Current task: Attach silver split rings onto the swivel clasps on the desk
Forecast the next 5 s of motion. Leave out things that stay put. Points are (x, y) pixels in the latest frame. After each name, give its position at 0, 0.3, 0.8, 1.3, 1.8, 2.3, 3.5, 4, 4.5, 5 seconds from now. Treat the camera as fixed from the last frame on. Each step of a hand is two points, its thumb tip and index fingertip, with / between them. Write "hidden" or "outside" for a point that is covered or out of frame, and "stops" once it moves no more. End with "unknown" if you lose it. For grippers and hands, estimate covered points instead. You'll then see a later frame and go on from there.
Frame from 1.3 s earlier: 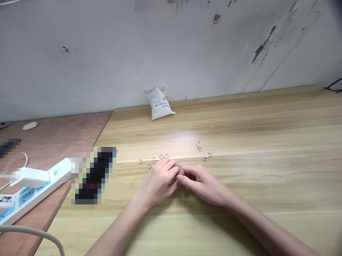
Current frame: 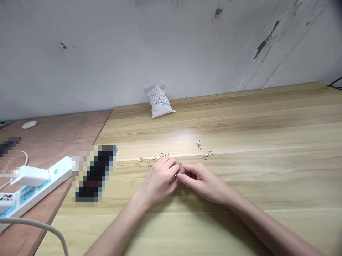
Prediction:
silver swivel clasp: (176, 176) (176, 176) (177, 176) (178, 174) (176, 171) (177, 172) (178, 171) (180, 168) (179, 170) (177, 171)
left hand: (177, 174)/(177, 178) (177, 172)/(177, 178) (176, 173)/(177, 179) (177, 174)/(178, 179) (178, 171)/(180, 171) (176, 171)/(176, 171) (176, 172)/(181, 172) (175, 171)/(180, 173) (176, 172)/(179, 173) (175, 170)/(177, 170)

